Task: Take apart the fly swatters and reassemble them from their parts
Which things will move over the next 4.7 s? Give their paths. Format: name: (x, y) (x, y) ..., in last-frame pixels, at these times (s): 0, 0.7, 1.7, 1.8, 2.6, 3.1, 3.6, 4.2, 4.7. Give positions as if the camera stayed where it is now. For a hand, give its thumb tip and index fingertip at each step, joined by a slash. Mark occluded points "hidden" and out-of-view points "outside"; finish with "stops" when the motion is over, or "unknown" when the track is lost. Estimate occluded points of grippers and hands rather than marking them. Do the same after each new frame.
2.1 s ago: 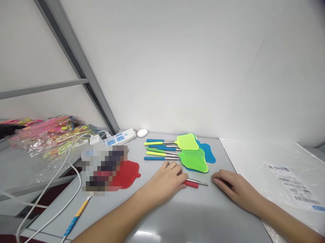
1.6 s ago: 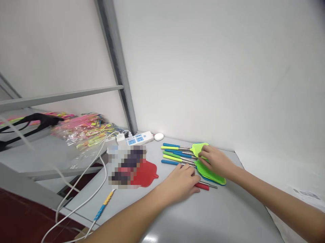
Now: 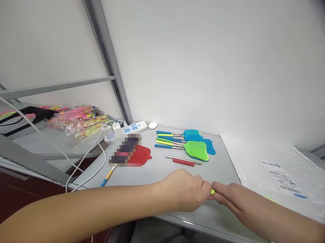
yellow fly swatter head: (250, 154) (278, 169) (245, 154) (244, 153) (250, 156) (251, 158) (248, 159) (248, 174) (246, 197)
yellow handle grip: (211, 192) (195, 180) (187, 173) (186, 171) (186, 166) (187, 165) (182, 165) stops
metal rod of yellow swatter: (207, 155) (219, 168) (207, 164) (206, 164) (207, 163) (207, 163) (213, 161) (206, 176) (179, 172)
left hand: (204, 194)/(198, 190) (194, 181)/(188, 181) (191, 174)/(191, 158) (190, 173)/(191, 159) (190, 173)/(188, 159) (193, 171)/(191, 158) (205, 165)/(204, 160) (201, 179)/(195, 179) (211, 188)/(211, 182)

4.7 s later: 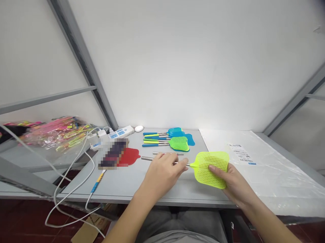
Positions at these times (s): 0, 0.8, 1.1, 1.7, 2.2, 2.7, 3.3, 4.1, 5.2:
yellow fly swatter head: (210, 169) (216, 167) (218, 167) (209, 166) (207, 167) (205, 169) (205, 169) (205, 169) (182, 163)
metal rod of yellow swatter: (161, 161) (146, 142) (161, 166) (173, 172) (159, 157) (180, 147) (171, 149) (173, 151) (168, 153)
left hand: (185, 166)/(185, 163) (151, 147)/(155, 149) (188, 174)/(179, 176) (202, 186)/(198, 186) (176, 156)/(181, 156) (180, 150)/(177, 151) (164, 147)/(164, 151) (173, 158)/(170, 154) (143, 170)/(145, 173)

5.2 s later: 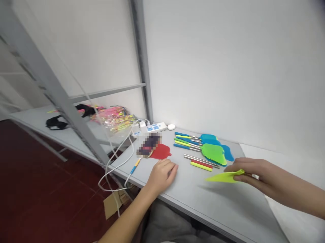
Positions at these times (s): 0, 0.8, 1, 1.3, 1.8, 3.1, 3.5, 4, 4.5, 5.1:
yellow fly swatter head: (224, 177) (161, 150) (162, 152) (165, 153) (161, 153) (162, 150) stops
green fly swatter head: (214, 153) (214, 153) (214, 153) (214, 153) (214, 153) (245, 147) (263, 160) (296, 183) (282, 181) outside
green handle grip: (182, 141) (182, 141) (182, 141) (182, 141) (182, 141) (202, 143) (241, 153) (230, 175) (221, 186) (209, 177)
metal rod of green swatter: (195, 146) (195, 146) (195, 146) (195, 146) (195, 146) (213, 146) (217, 155) (222, 170) (229, 189) (266, 159)
left hand: (177, 167)/(178, 171) (171, 165)/(171, 154) (174, 165)/(171, 155) (176, 167)/(175, 157) (171, 166)/(173, 158) (201, 142)/(195, 140) (238, 148)/(229, 147) (226, 177)/(219, 177) (227, 178)/(216, 185) (207, 174)/(201, 176)
right hand: (236, 175)/(231, 176) (175, 152)/(165, 150) (173, 155)/(166, 155) (177, 158)/(171, 158) (171, 160)/(166, 155) (214, 146)/(215, 148) (244, 153)/(243, 162) (243, 180)/(250, 188) (231, 185)/(238, 189) (277, 159)/(281, 165)

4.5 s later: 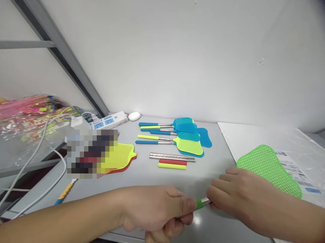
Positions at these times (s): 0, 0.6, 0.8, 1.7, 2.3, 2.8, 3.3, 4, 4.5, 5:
green fly swatter head: (268, 170) outside (275, 142) (261, 149) stops
green handle grip: (196, 205) (182, 185) (183, 173) (178, 169) (179, 175) (180, 180) (177, 183) (179, 179) stops
metal rod of green swatter: (207, 200) (247, 142) (214, 140) (212, 141) (212, 142) (212, 141) (211, 143) (211, 143) (212, 143) (213, 146)
left hand: (203, 202)/(186, 221) (177, 186)/(170, 189) (178, 176)/(175, 175) (180, 173)/(183, 161) (179, 178)/(184, 166) (180, 182)/(185, 164) (180, 190)/(186, 166) (182, 188)/(185, 169) (187, 198)/(187, 181) (177, 172)/(177, 159)
right hand: (209, 202)/(220, 206) (264, 144)/(266, 149) (225, 145)/(225, 145) (221, 145)/(218, 143) (221, 145)/(218, 143) (222, 145)/(218, 143) (222, 146)/(218, 143) (221, 148)/(218, 144) (223, 149)/(219, 144) (225, 153)/(220, 146)

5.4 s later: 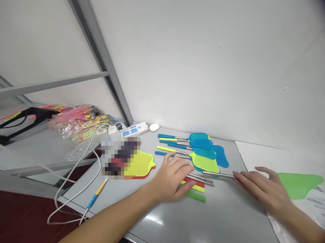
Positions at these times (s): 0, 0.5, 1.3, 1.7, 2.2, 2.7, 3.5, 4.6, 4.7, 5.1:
green fly swatter head: (298, 184) (296, 195) (252, 189) (250, 193) (255, 210) (258, 195) (262, 177) (257, 170) stops
metal rod of green swatter: (224, 175) (220, 185) (200, 173) (185, 170) (181, 167) (170, 157) (175, 158) (194, 167) (196, 168) (198, 172)
left hand: (192, 182)/(195, 172) (214, 193)/(214, 179) (206, 177)/(193, 174) (210, 181)/(208, 178) (208, 180)/(205, 181) (201, 169)/(192, 167) (202, 174)/(197, 171) (201, 171)/(216, 174) (201, 170)/(215, 173) (196, 183)/(199, 172)
right hand: (243, 181)/(232, 175) (240, 191)/(226, 186) (246, 184)/(242, 183) (244, 187)/(238, 185) (263, 206)/(242, 194) unknown

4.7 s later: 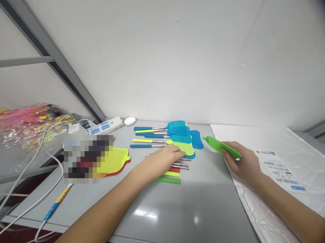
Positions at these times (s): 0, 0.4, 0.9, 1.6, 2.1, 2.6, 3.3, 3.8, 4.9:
green fly swatter head: (222, 148) (221, 148) (224, 152) (209, 168) (215, 164) (182, 192) (92, 169) (98, 163) (105, 162)
left hand: (174, 157)/(187, 158) (168, 170)/(172, 159) (155, 175)/(152, 152) (156, 175)/(152, 154) (161, 181)/(158, 159) (166, 201)/(168, 180) (99, 184)/(109, 176) (108, 182)/(114, 172) (183, 195)/(178, 160)
right hand: (224, 150)/(220, 145) (222, 151)/(218, 145) (225, 151)/(224, 143) (213, 165)/(215, 165) (220, 161)/(221, 159) (204, 183)/(195, 176) (119, 164)/(118, 167) (126, 163)/(124, 167) (194, 152)/(192, 155)

